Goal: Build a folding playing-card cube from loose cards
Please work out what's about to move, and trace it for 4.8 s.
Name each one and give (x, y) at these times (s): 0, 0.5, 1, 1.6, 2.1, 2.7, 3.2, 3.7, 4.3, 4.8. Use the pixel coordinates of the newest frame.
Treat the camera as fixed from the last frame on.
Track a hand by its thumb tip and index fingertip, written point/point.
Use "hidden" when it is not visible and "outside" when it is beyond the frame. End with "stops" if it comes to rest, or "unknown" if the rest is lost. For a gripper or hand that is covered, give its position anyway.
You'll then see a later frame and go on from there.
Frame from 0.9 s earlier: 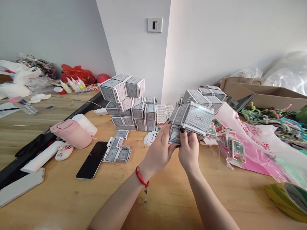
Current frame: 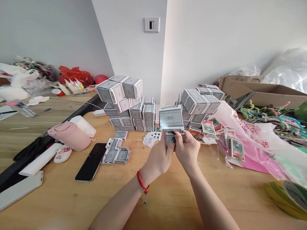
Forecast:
L-shaped open box of folded playing cards: (172, 124) (164, 121) (172, 122) (176, 125) (180, 127) (173, 125) (164, 132) (161, 127) (163, 126) (162, 124)
left hand: (174, 141)/(175, 134) (165, 133)/(167, 129) (168, 136)/(165, 123) (169, 136)/(164, 120) (173, 142)/(156, 120) (172, 140)/(156, 121) (169, 139)/(149, 114) (153, 131)/(141, 119) (157, 139)/(147, 118) (153, 132)/(149, 116)
right hand: (176, 132)/(178, 142) (173, 138)/(171, 139) (170, 138)/(166, 133) (166, 140)/(164, 129) (170, 139)/(167, 125) (170, 136)/(165, 135) (170, 138)/(166, 136) (171, 140)/(183, 118) (169, 147)/(187, 115) (171, 137)/(180, 117)

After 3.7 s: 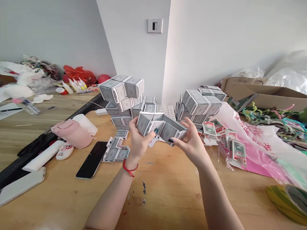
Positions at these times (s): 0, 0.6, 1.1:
left hand: (154, 130)/(142, 118) (158, 139)/(148, 118) (154, 131)/(150, 115)
right hand: (171, 139)/(184, 118) (170, 146)/(188, 115) (172, 137)/(181, 117)

